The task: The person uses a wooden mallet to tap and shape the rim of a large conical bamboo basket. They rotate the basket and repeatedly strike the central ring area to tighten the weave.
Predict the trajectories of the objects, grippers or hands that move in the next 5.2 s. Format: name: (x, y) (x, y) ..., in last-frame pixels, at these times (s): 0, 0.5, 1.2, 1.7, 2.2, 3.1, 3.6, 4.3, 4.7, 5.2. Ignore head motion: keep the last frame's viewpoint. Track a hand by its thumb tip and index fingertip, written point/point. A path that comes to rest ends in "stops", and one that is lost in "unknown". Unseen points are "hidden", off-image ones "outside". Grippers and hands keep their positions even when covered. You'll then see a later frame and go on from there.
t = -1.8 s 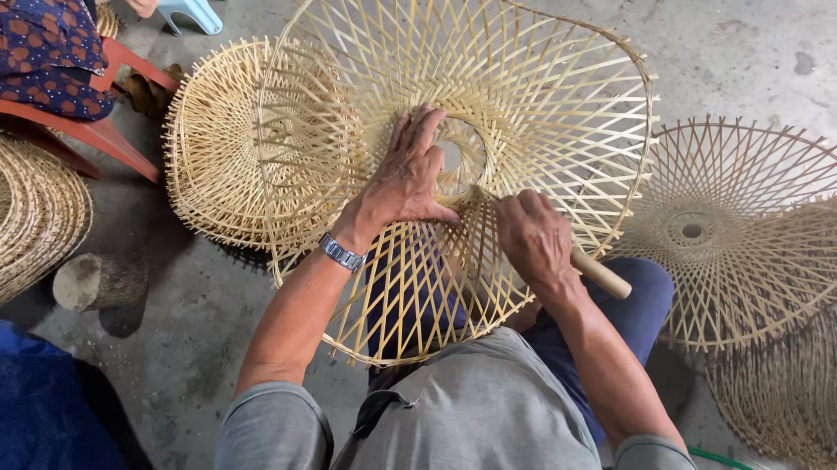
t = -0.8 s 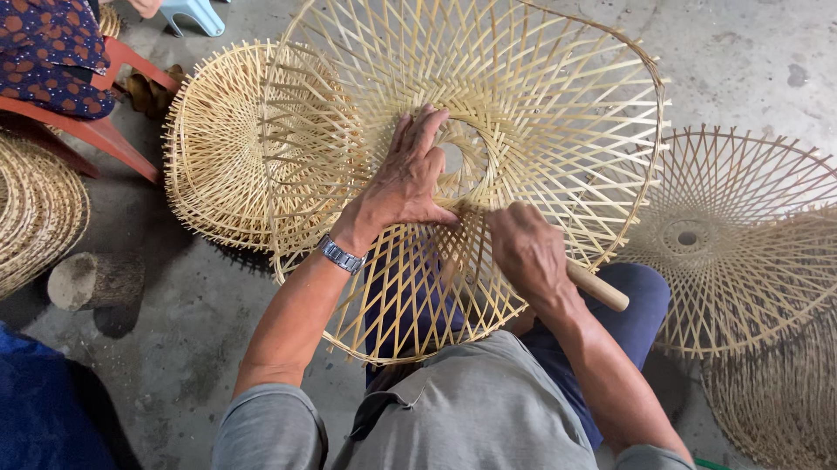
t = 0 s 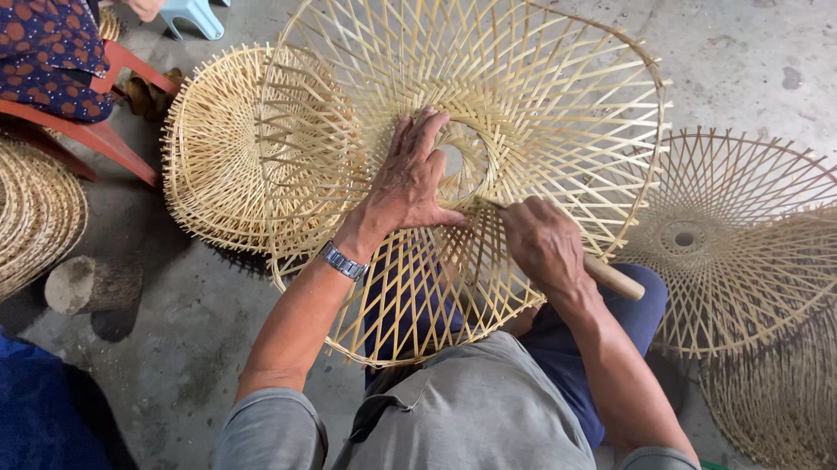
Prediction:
conical woven bamboo basket: (460, 159) (463, 162) (478, 142) (480, 161) (477, 164) stops
wooden-handled knife: (562, 247) (583, 227) (578, 238) (589, 254) (602, 248) (597, 246) (596, 246) (617, 222) (612, 211) (639, 211)
left hand: (466, 228)/(435, 165) (464, 231)/(438, 171) (463, 217)/(450, 146) (468, 232)/(455, 165) (468, 237)/(454, 168) stops
right hand: (507, 216)/(515, 218) (523, 205)/(527, 205) (528, 200)/(535, 204) (540, 215)/(545, 220) (518, 227)/(532, 183) (514, 227)/(521, 179) (518, 219)/(537, 174) (523, 196)/(529, 141) (518, 186)/(508, 153) (546, 169)/(546, 121)

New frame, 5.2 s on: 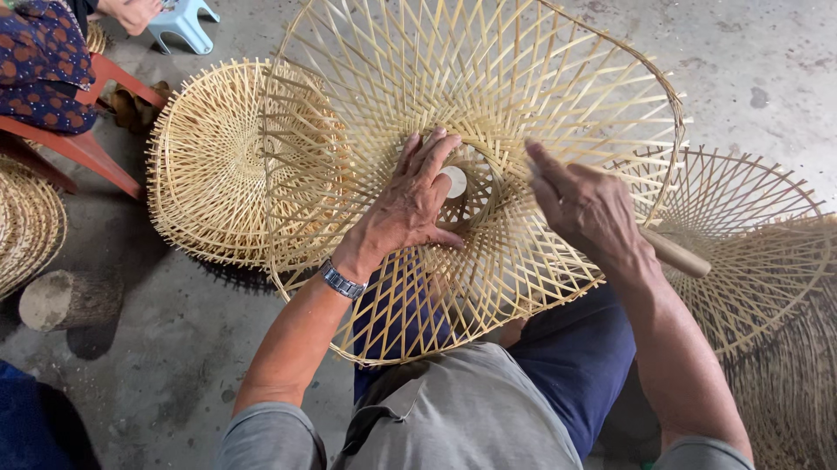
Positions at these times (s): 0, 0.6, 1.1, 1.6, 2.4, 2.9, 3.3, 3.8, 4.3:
wooden-handled knife: (620, 222) (597, 214) (592, 253) (590, 254) (578, 255) (575, 253) (578, 258) (575, 254) (582, 262)
right hand: (532, 183)/(530, 138) (513, 180)/(502, 151) (503, 241)/(494, 203) (498, 242)/(484, 211) (497, 241)/(491, 197) (497, 238)/(492, 193) (501, 243)/(501, 200) (506, 227)/(514, 181) (498, 246)/(488, 207)

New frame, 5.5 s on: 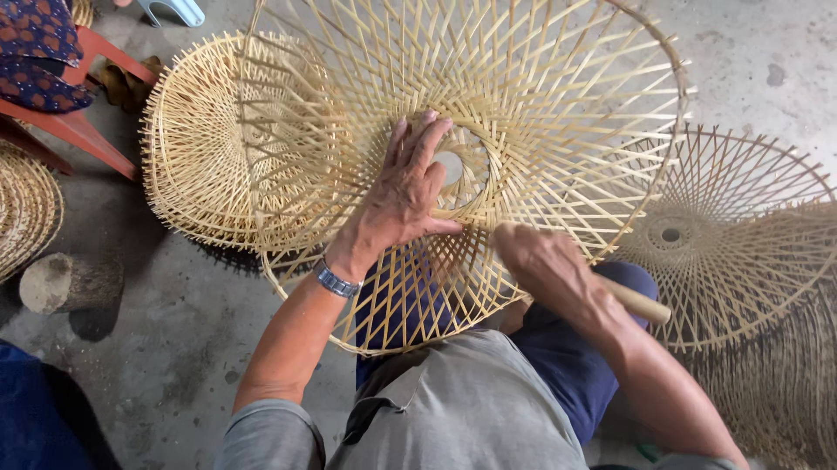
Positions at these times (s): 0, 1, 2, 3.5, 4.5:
wooden-handled knife: (583, 277) (580, 217) (576, 234) (559, 226) (562, 230)
left hand: (459, 233)/(436, 173) (449, 195)/(437, 172) (444, 182)/(443, 180) (447, 195)/(432, 179) (440, 189)/(429, 178)
right hand: (503, 238)/(506, 237) (504, 203)/(506, 199) (501, 217)/(504, 213) (494, 204)/(494, 203) (489, 204)/(494, 202)

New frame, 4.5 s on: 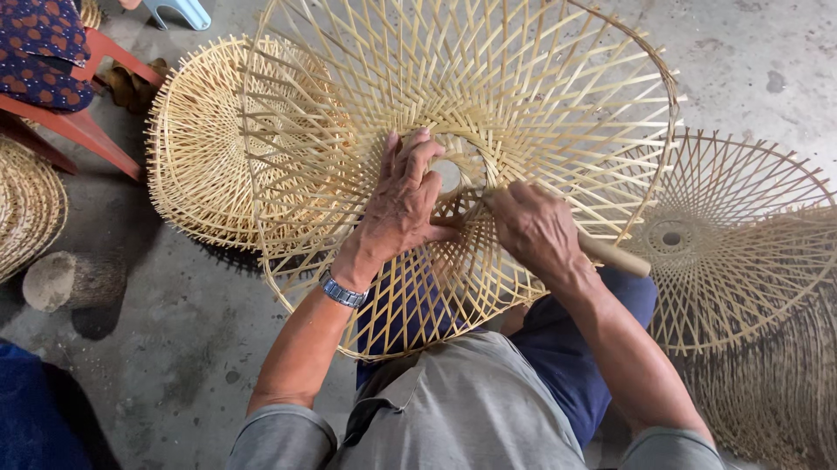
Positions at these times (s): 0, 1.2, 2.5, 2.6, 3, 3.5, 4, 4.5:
conical woven bamboo basket: (454, 174) (460, 166) (461, 168) (459, 175) (445, 171) (450, 167) (474, 175) (489, 200)
wooden-handled knife: (562, 235) (582, 212) (575, 227) (569, 229) (627, 234) (662, 266) (653, 275) (650, 261)
left hand: (443, 194)/(432, 183) (451, 201)/(431, 183) (453, 216)/(436, 183) (448, 193)/(437, 179) (463, 201)/(431, 182) (475, 197)/(430, 175) (486, 187)/(454, 164) (482, 172)/(454, 166)
right hand: (490, 209)/(496, 207) (508, 212)/(499, 201) (505, 221)/(480, 209) (500, 220)/(483, 214) (600, 199)/(608, 195) (634, 214)/(654, 215) (632, 225)/(655, 233) (628, 212)/(650, 217)

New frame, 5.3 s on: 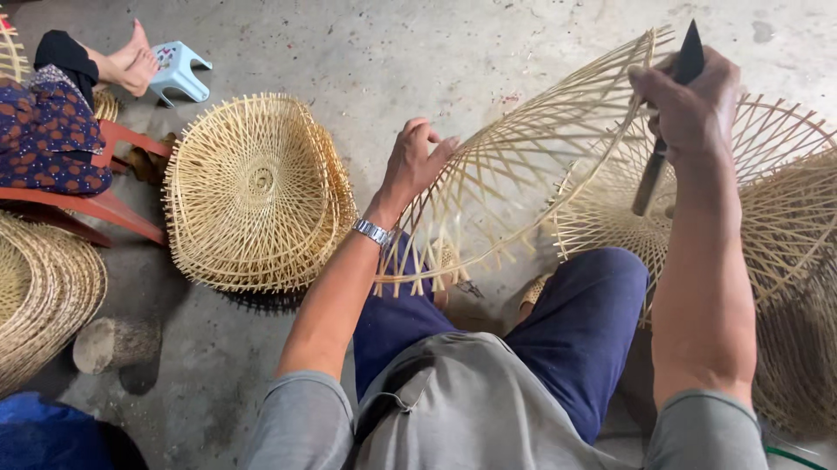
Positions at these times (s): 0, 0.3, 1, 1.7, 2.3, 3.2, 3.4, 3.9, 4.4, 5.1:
conical woven bamboo basket: (510, 172) (504, 157) (400, 68) (333, 140) (348, 153) (353, 154) stops
wooden-handled knife: (667, 120) (656, 130) (622, 241) (502, 252) (472, 225) (495, 206) (500, 179) (520, 196) (510, 203) (514, 207)
left hand: (455, 143)/(434, 137) (442, 138)/(434, 143) (427, 88)/(378, 69) (376, 203)/(344, 167) (393, 215)/(357, 178) (389, 219)/(359, 183) (389, 218)/(357, 184) (393, 216)/(359, 182) stops
right hand: (637, 72)/(660, 68) (631, 92)/(647, 94) (627, 180)/(619, 191) (483, 247)/(488, 228) (435, 206)/(442, 200) (447, 179)/(455, 185) (477, 162)/(488, 168) (463, 180)/(478, 137) (450, 180)/(443, 133) (450, 185)/(452, 128)

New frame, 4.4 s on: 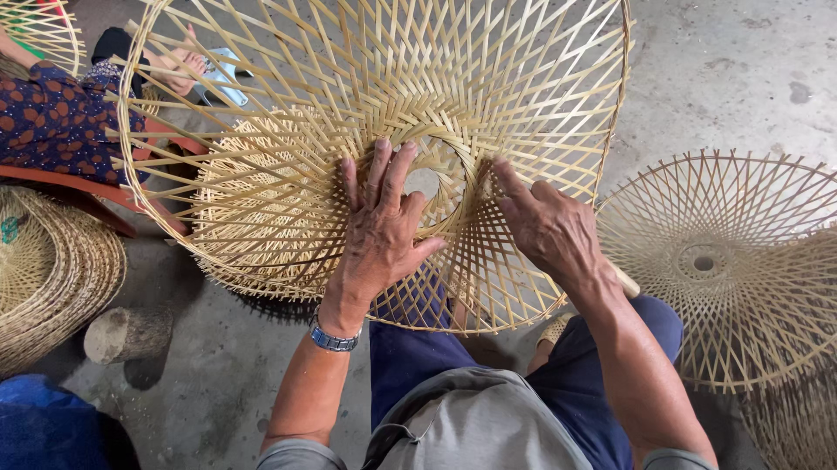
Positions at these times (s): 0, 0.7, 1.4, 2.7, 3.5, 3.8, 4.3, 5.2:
conical woven bamboo basket: (416, 175) (412, 175) (417, 179) (408, 177) (406, 180) (411, 180) (438, 155) (443, 174)
wooden-handled knife: (565, 235) (569, 240) (568, 246) (546, 253) (527, 230) (544, 221) (536, 241) (529, 265)
left hand: (445, 244)/(419, 207) (445, 239)/(417, 205) (442, 242)/(417, 207) (442, 240)/(415, 204) (445, 240)/(416, 207) (449, 243)/(416, 205) (437, 221)/(417, 181) (449, 230)/(428, 195)
right hand: (503, 206)/(501, 160) (503, 212)/(511, 156) (500, 216)/(493, 169) (495, 226)/(496, 214) (489, 200)/(502, 206) (512, 194)/(519, 197) (510, 214)/(511, 211) (487, 229)/(490, 228)

